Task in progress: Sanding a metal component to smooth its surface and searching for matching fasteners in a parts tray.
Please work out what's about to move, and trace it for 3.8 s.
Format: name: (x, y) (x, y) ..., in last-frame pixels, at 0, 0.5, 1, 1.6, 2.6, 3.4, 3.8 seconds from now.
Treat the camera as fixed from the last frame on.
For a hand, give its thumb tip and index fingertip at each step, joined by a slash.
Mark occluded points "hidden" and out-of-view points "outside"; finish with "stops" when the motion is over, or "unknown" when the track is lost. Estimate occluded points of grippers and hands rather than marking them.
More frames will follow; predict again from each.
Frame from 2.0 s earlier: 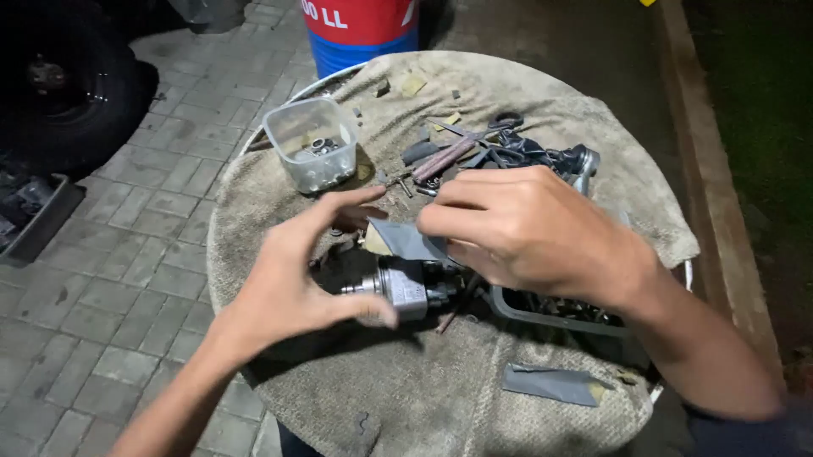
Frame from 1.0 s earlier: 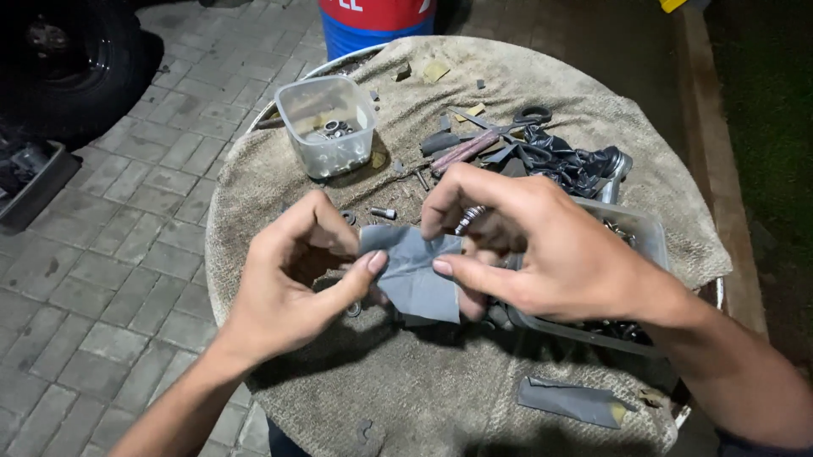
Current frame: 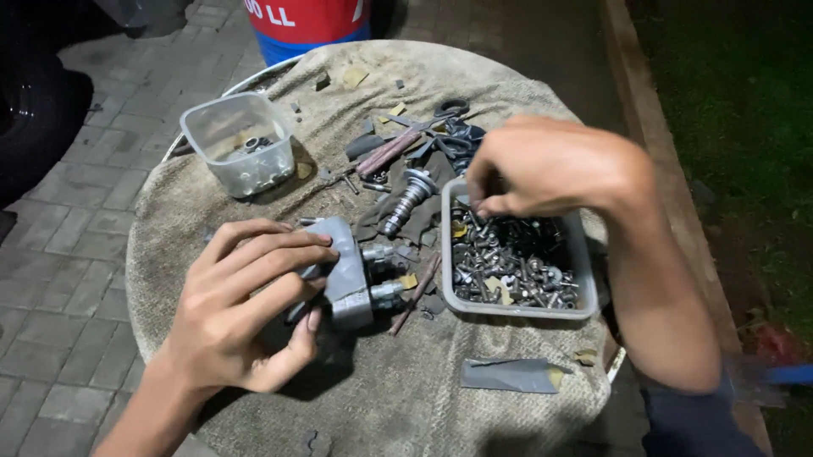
grey sandpaper sheet: (335, 260) (345, 259) (370, 272) (374, 249) (353, 259) (329, 260) (332, 259)
left hand: (316, 311)/(318, 293) (334, 332)/(346, 286) (358, 335)/(363, 278) (370, 324)/(377, 275) (341, 326)/(346, 293) (293, 298)/(326, 294) (287, 332)/(324, 293)
right hand: (488, 219)/(483, 217) (473, 242)/(457, 244) (485, 244)/(491, 243) (473, 264)/(472, 235) (495, 282)/(488, 273) (499, 285)/(496, 279) (496, 268)/(487, 269)

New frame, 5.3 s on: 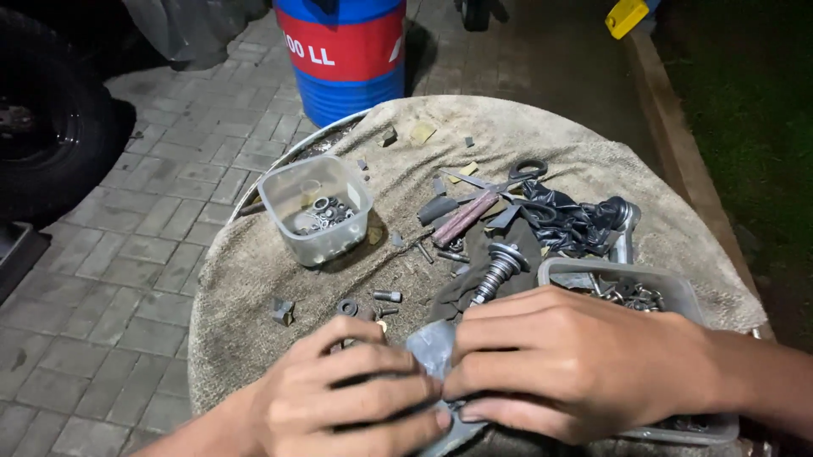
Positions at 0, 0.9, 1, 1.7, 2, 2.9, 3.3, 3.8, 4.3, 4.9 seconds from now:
grey sandpaper sheet: (438, 374) (437, 393) (443, 393) (441, 391) (445, 396) (443, 397) (441, 396) (443, 397) (441, 395) (447, 402)
right hand: (462, 409)/(458, 397) (456, 416)/(450, 405) (455, 380)/(446, 368) (458, 412)/(457, 400) (455, 400)/(460, 392) (452, 386)/(452, 366) (452, 392)/(451, 389) (454, 416)/(448, 402) (463, 419)/(450, 401) (459, 384)/(450, 382)

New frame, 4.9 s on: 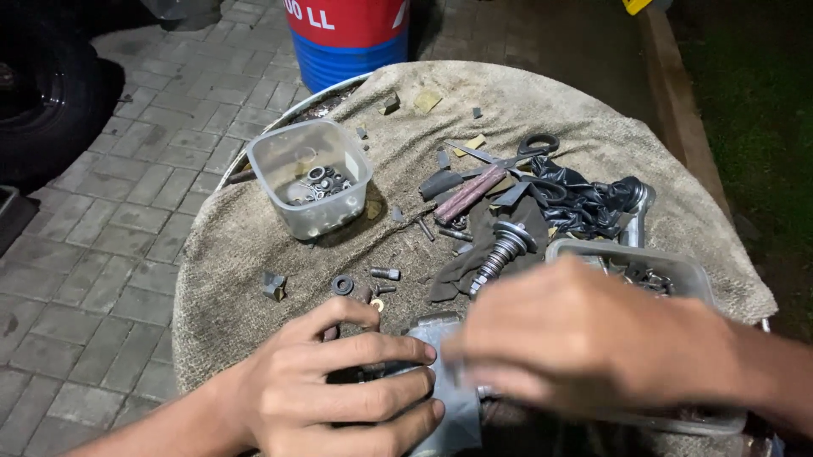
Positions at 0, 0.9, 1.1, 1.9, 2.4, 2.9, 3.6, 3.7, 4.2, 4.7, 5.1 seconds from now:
small metal washer: hidden (454, 391) (454, 376) (455, 354) hidden hidden hidden hidden hidden hidden hidden
right hand: (462, 370)/(452, 367) (459, 413)/(447, 361) (453, 381)/(469, 363) (460, 360)/(455, 339) (464, 362)/(455, 356) (466, 375)/(463, 372) (469, 416)/(474, 396) (460, 357)/(465, 353) (458, 371)/(469, 365) (458, 376)/(470, 375) (485, 356)/(505, 396)

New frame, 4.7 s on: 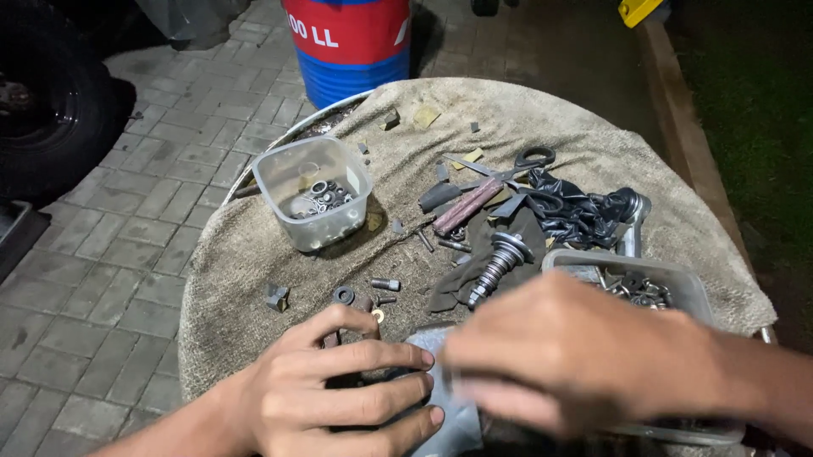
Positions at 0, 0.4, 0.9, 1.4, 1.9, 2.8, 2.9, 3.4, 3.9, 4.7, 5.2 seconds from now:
left hand: (428, 422)/(430, 420) (427, 422)/(428, 421) (422, 424)/(431, 418) (420, 424)/(429, 421) (418, 420)/(426, 417) (415, 427)/(429, 419) (418, 422)/(427, 419) outside/(426, 419) (365, 456)/(425, 419) (377, 445)/(423, 417) (377, 446)/(423, 417)
right hand: (454, 384)/(466, 383) (481, 364)/(500, 403) (457, 372)/(475, 381) (452, 368)/(466, 362) (454, 352)/(471, 346) (457, 386)/(486, 391) (460, 348)/(477, 339) (450, 350)/(458, 339) (454, 384)/(443, 337) (447, 387)/(463, 370) (452, 392)/(443, 378)

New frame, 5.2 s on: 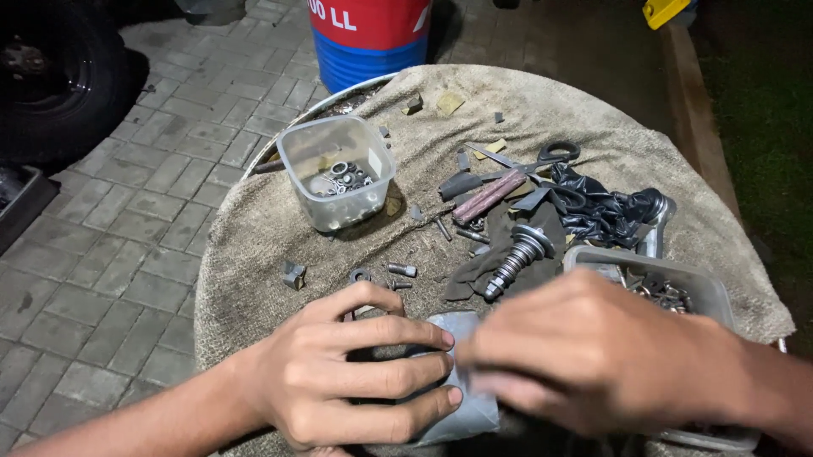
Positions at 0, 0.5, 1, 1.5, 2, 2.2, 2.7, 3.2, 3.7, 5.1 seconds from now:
left hand: (407, 424)/(446, 401) (406, 421)/(445, 399) (373, 449)/(447, 397) outside/(447, 395) outside/(446, 395) outside/(446, 393) outside/(446, 393) outside/(443, 395) outside/(444, 395) (378, 445)/(445, 391)
right hand: (477, 378)/(467, 364) (466, 372)/(459, 358) (474, 359)/(460, 339) (474, 346)/(460, 331) (470, 346)/(462, 333) (477, 361)/(455, 334) (475, 367)/(460, 342) (483, 378)/(467, 364) (474, 389)/(470, 370) (465, 375)/(492, 351)

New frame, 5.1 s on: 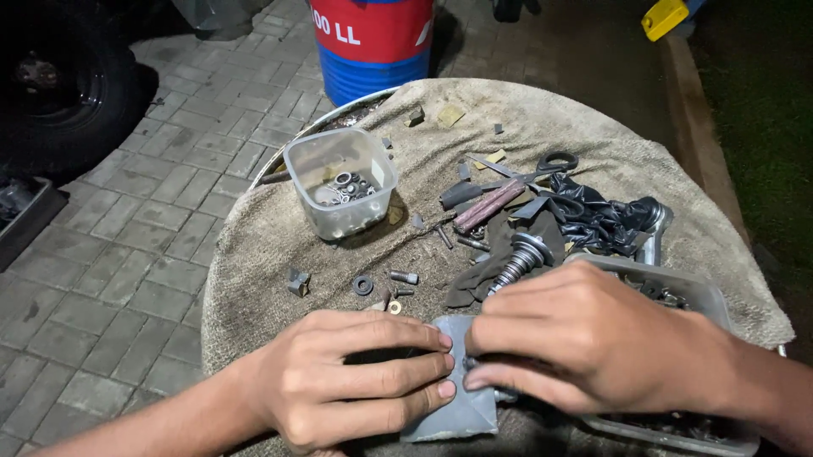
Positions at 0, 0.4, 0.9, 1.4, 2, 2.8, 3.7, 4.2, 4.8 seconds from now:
small metal washer: (471, 363) (472, 363) (474, 376) (477, 388) hidden hidden (471, 342) (471, 349) hidden
left hand: (380, 440)/(445, 393) outside/(447, 393) outside/(445, 393) (375, 455)/(445, 393) (409, 448)/(449, 391) (409, 453)/(448, 391) (424, 419)/(430, 396) (405, 413)/(443, 390) (408, 410)/(443, 388)
right hand: (465, 378)/(491, 354) (477, 375)/(476, 354) (481, 394)/(476, 379) (479, 396)/(477, 381) (468, 362)/(463, 339) (474, 358)/(460, 335) (476, 354)/(465, 329) (485, 360)/(469, 330) (478, 378)/(471, 363)

